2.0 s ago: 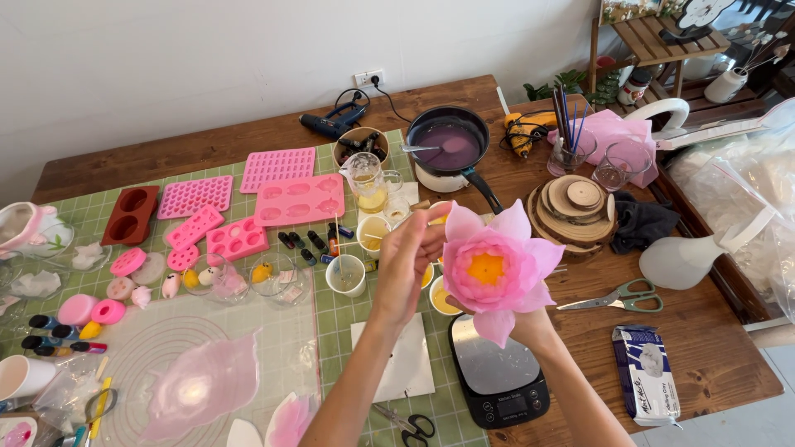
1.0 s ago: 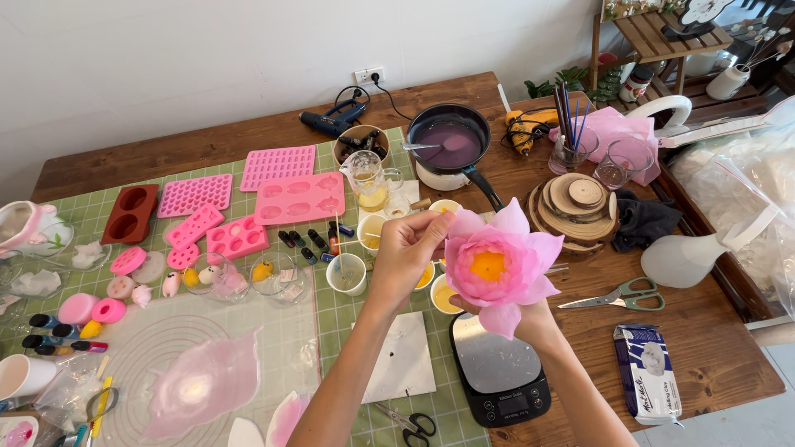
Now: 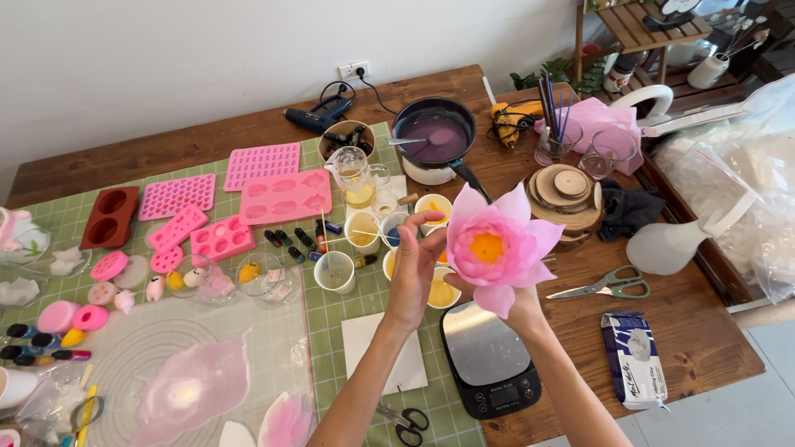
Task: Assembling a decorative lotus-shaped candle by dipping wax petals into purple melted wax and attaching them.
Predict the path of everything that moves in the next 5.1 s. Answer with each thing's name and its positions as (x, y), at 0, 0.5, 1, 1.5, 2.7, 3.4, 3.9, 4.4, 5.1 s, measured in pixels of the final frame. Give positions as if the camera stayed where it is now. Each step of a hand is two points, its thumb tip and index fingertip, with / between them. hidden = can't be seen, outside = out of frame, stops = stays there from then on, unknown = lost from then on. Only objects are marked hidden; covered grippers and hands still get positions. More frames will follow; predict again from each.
pink lotus candle with yellow center: (493, 248) (512, 237) (491, 246) (477, 249) (429, 269) (560, 213) (557, 214) (551, 217) (532, 224)
pale pink wax petal: hidden hidden hidden hidden (309, 330) (430, 149) (437, 152) (447, 137) (471, 159)
left hand: (400, 230)/(440, 217) (434, 247)/(448, 218) (461, 272)/(455, 226) (288, 313)/(282, 299) (302, 329)/(297, 321) (427, 144)/(423, 144) (435, 150)/(431, 150) (440, 131)/(437, 127) (465, 146)/(463, 143)
right hand: (451, 283)/(466, 243) (477, 268)/(485, 228) (463, 287)/(465, 245) (449, 286)/(443, 244) (411, 306)/(406, 280) (530, 230)/(532, 204) (518, 230)/(528, 193) (542, 204)/(525, 183) (503, 229)/(505, 191)

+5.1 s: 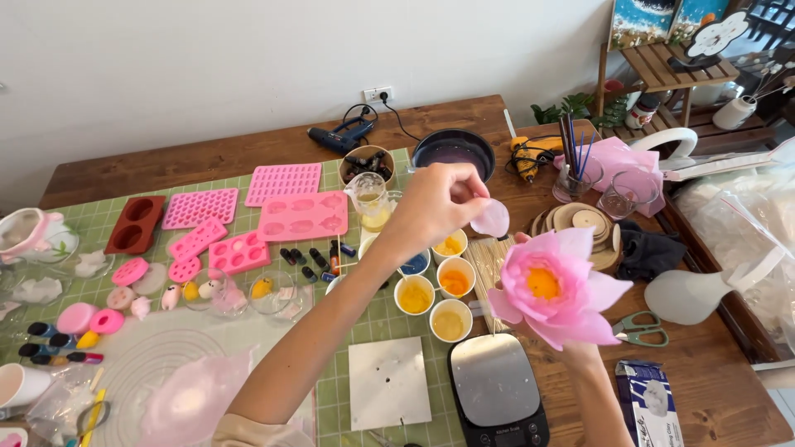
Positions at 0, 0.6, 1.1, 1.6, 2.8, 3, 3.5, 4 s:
pink lotus candle with yellow center: (550, 286) (534, 296) (537, 296) (537, 295) (508, 292) (503, 295) (496, 297) (495, 297)
pale pink wax petal: (489, 219) (504, 250) (506, 251) (511, 247) (485, 241) (480, 244) (474, 248) (473, 248)
left hand: (484, 205)/(482, 201) (500, 243)/(494, 237) (509, 238)/(507, 234) (519, 233)/(516, 225) (430, 244)/(454, 246) (427, 245)/(451, 244) (421, 247)/(445, 244) (416, 249)/(440, 248)
right hand: (518, 289)/(523, 246) (490, 333)/(502, 280) (532, 302)/(511, 279) (489, 325)/(495, 277) (481, 328)/(488, 279) (497, 336)/(497, 298) (490, 337)/(492, 295) (476, 334)/(478, 290)

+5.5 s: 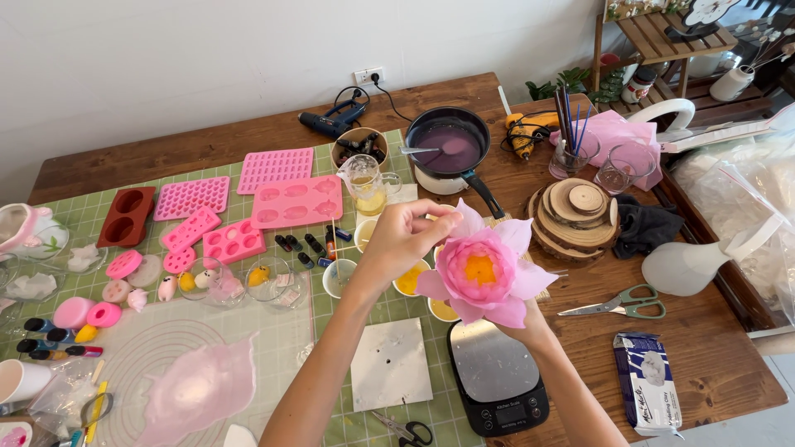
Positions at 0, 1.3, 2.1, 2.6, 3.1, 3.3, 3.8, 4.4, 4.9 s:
left hand: (454, 221)/(458, 219) (464, 246)/(465, 190) (472, 217)/(478, 217) (472, 218)/(477, 219) (471, 219)/(476, 220) (471, 224)/(478, 210) (481, 234)/(483, 211) (490, 225)/(498, 209) (485, 217)/(491, 205)
right hand: (462, 299)/(467, 255) (479, 299)/(479, 265) (481, 312)/(483, 278) (476, 312)/(480, 279) (479, 312)/(482, 276) (481, 313)/(485, 272) (481, 312)/(485, 274) stops

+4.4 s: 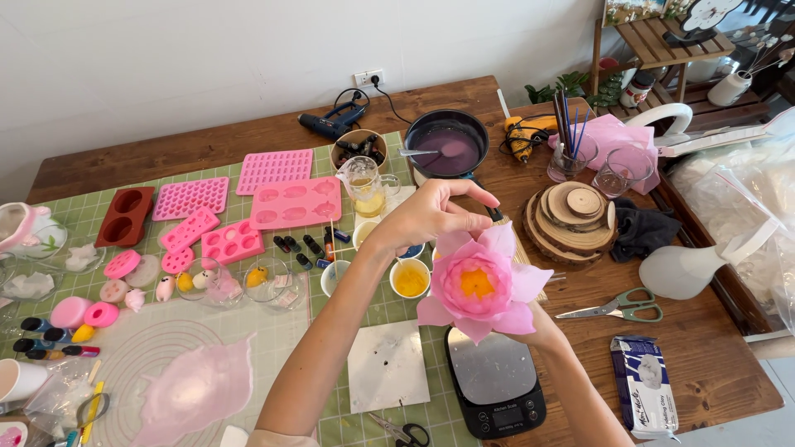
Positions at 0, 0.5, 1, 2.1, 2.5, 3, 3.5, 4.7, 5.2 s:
pink lotus candle with yellow center: (479, 282) (487, 278) (499, 245) (500, 255) (418, 286) (411, 310) (490, 267) (568, 267) (564, 234)
pale pink wax petal: hidden hidden hidden hidden hidden (303, 402) (319, 288) (453, 147) (460, 127)
left hand: (486, 224)/(494, 208) (481, 216)/(488, 204) (450, 254)/(465, 214) (286, 326)/(288, 308) (285, 433)/(281, 421) (303, 407)/(293, 395) (318, 289)/(308, 276) (450, 143)/(450, 140) (457, 114)/(451, 112)
right hand: (481, 315)/(479, 277) (482, 312)/(479, 278) (481, 281)/(485, 244) (456, 297)/(458, 247) (402, 324)/(390, 284) (396, 351)/(386, 307) (466, 293)/(475, 246) (579, 235)/(586, 211) (538, 207)/(544, 179)

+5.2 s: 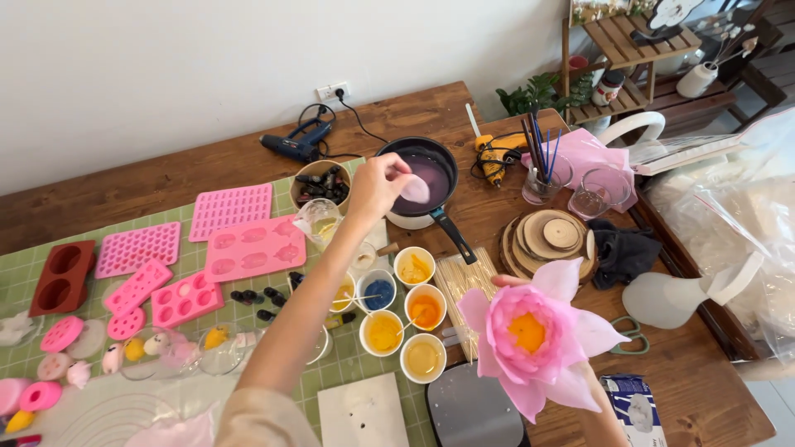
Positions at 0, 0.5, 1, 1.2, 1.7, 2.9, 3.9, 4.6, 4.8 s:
pink lotus candle with yellow center: (534, 335) (510, 359) (501, 384) (502, 386) (507, 347) (509, 327) (487, 309) (467, 329) (465, 331)
pale pink wax petal: (414, 189) (446, 301) (464, 356) (469, 360) (475, 355) (469, 320) (434, 280) (418, 299) (415, 302)
left hand: (408, 175)/(403, 172) (451, 280)/(442, 271) (464, 337)/(461, 327) (470, 340)/(469, 333) (476, 338)/(481, 327) (475, 295)/(478, 296) (424, 312)/(431, 269) (407, 332)/(402, 290) (406, 334)/(404, 291)
right hand: (502, 301)/(508, 264) (492, 354)/(485, 313) (499, 373)/(485, 307) (495, 374)/(485, 307) (498, 384)/(494, 332) (477, 404)/(482, 357) (462, 336)/(475, 294) (449, 356)/(456, 309) (460, 358)/(461, 310)

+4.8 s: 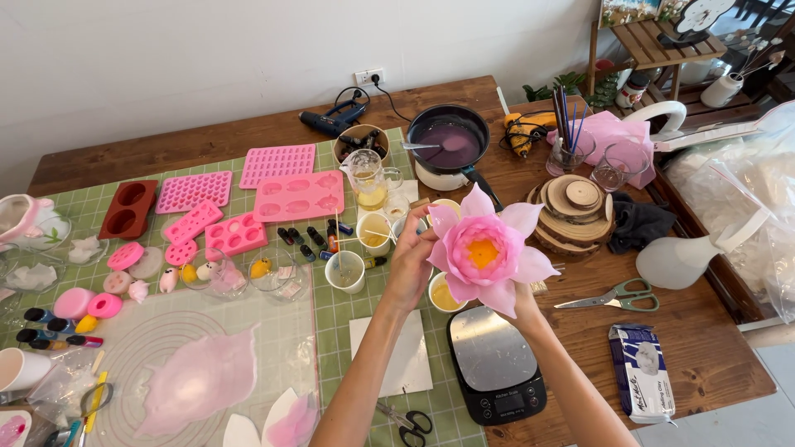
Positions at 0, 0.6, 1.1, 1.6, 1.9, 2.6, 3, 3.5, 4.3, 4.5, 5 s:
pink lotus candle with yellow center: (486, 251) (481, 262) (476, 270) (471, 274) (472, 275) (471, 288) (471, 288) (475, 288) (479, 286) (473, 295) (478, 288)
pale pink wax petal: (443, 220) (436, 232) (430, 241) (425, 245) (425, 248) hidden hidden hidden hidden hidden hidden
left hand: (436, 242)/(435, 207) (429, 253)/(431, 222) (424, 259)/(427, 230) (421, 257)/(422, 232) (421, 255)/(425, 235) (463, 233)/(456, 215) (463, 230)/(458, 219) (482, 230)/(475, 217) (498, 235)/(500, 223) (524, 249)/(535, 226) (530, 262)/(550, 247)
right hand: (480, 271)/(482, 236) (497, 269)/(480, 244) (505, 273)/(478, 254) (504, 278)/(475, 260) (485, 292)/(475, 261) (464, 315)/(467, 286) (463, 317)/(466, 284) (474, 315)/(475, 285) (509, 284)/(492, 272) (494, 306)/(486, 280) (501, 300)/(493, 274)

